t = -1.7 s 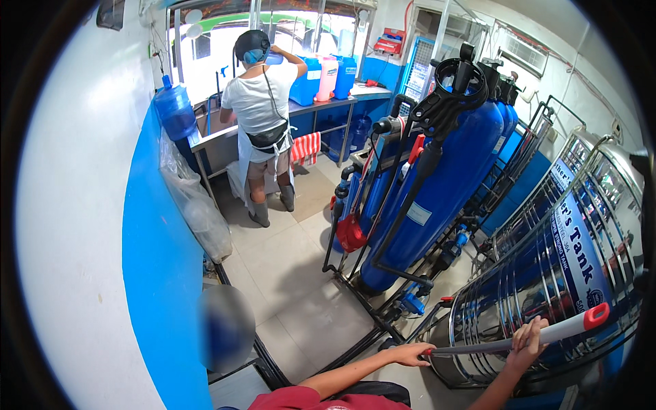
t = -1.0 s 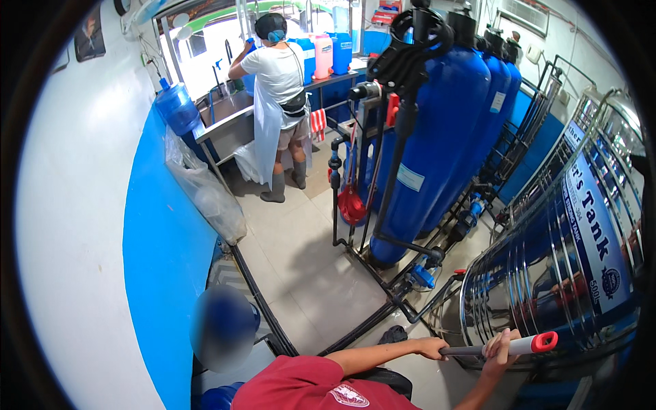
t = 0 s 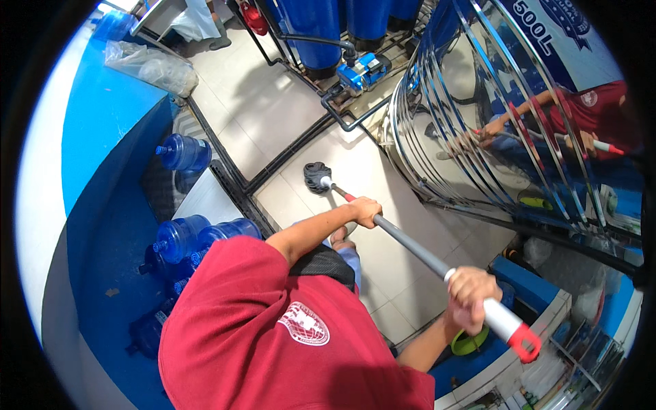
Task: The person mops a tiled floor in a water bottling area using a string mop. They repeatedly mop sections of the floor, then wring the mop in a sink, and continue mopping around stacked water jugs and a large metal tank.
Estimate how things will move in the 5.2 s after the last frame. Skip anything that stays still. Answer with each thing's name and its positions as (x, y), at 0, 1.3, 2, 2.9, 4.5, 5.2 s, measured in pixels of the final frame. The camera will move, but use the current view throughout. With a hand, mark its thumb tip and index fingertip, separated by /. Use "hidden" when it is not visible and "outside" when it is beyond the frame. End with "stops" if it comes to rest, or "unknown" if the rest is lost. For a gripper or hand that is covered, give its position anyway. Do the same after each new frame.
string mop with gray and red handle: (390, 228) (408, 272) (391, 293) (353, 312) (449, 359) (382, 263)
left hand: (373, 223)/(373, 221) (399, 255)/(406, 247) (373, 272)/(373, 265) (340, 284)/(336, 279) (432, 344)/(433, 340) (354, 221)/(356, 213)
right hand: (478, 301)/(471, 304) (453, 393)/(441, 392) (485, 346)/(475, 351) (417, 387)/(411, 388) outside (414, 364)/(421, 364)

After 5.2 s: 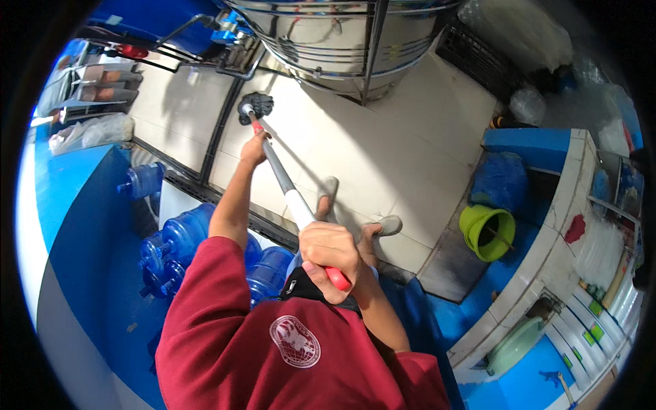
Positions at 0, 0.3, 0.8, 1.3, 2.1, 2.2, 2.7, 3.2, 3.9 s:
string mop with gray and red handle: (274, 161) (329, 168) (475, 263) (457, 263) (434, 261) (456, 272) (483, 271) (328, 134) (394, 231)
left hand: (269, 147)/(268, 138) (322, 160)/(325, 148) (452, 250)/(453, 243) (433, 255)/(431, 250) (399, 243)/(406, 231) (430, 258)/(436, 248) (468, 263)/(471, 256) (328, 132)/(329, 120) (398, 217)/(400, 212)
right hand: (305, 267)/(317, 265) (490, 331)/(469, 330) (565, 401)/(555, 397) (577, 354)/(566, 356) (531, 352)/(521, 346) (542, 374)/(533, 367) (547, 400)/(542, 391) (475, 227)/(468, 231) outside

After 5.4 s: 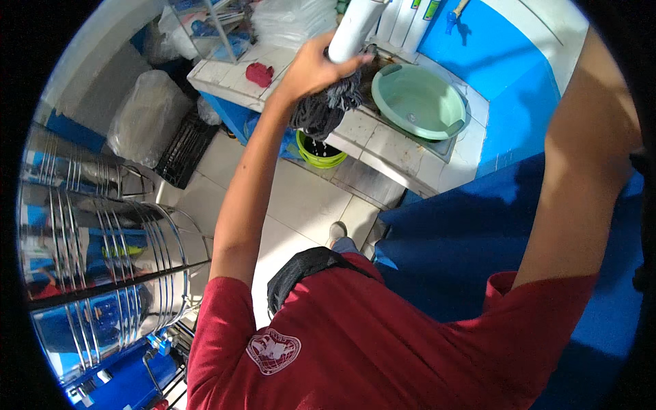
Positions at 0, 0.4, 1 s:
string mop with gray and red handle: (351, 36) (394, 7) outside
left hand: (371, 63)/(355, 47) outside outside

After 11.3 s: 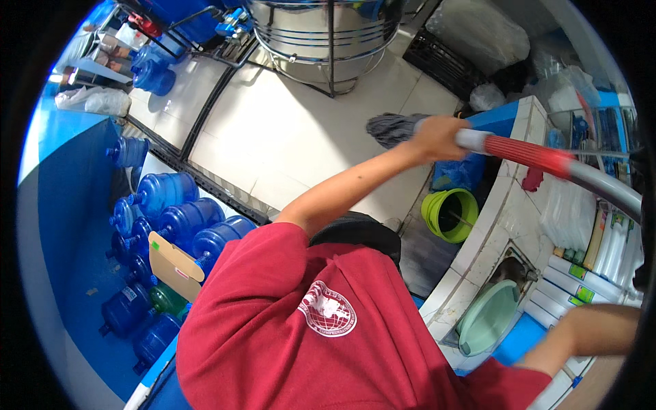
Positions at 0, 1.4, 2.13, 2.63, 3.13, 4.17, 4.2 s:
string mop with gray and red handle: (533, 156) (391, 202) (457, 214) (333, 205) (355, 200) (278, 182) (282, 182)
left hand: (467, 153)/(469, 138) (359, 208)/(358, 201) (435, 220)/(435, 214) (314, 195)/(307, 197) (356, 207)/(353, 202) (273, 170)/(265, 174) (278, 170)/(267, 173)

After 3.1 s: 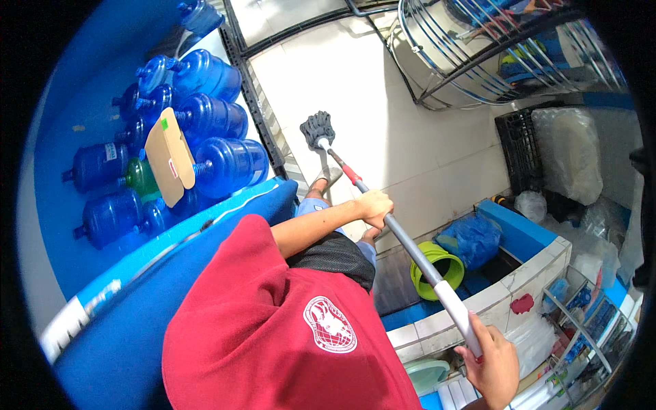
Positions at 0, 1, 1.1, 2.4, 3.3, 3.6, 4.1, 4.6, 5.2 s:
string mop with gray and red handle: (396, 228) (328, 148) (332, 151) (437, 288) (367, 85) (368, 158) (339, 199) (299, 113) (371, 39)
left hand: (381, 223)/(381, 217) (325, 129)/(313, 126) (329, 132)/(316, 127) (436, 270)/(424, 264) (355, 88)/(360, 85) (356, 160)/(357, 155) (322, 193)/(327, 189) (304, 111)/(303, 105) (377, 58)/(376, 55)
right hand: (467, 350)/(480, 317) (345, 232)/(359, 204) (346, 238)/(361, 210) (436, 393)/(441, 387) (400, 174)/(405, 140) (418, 265)/(425, 229) (417, 321)/(427, 292) (319, 210)/(334, 188) (376, 97)/(397, 92)

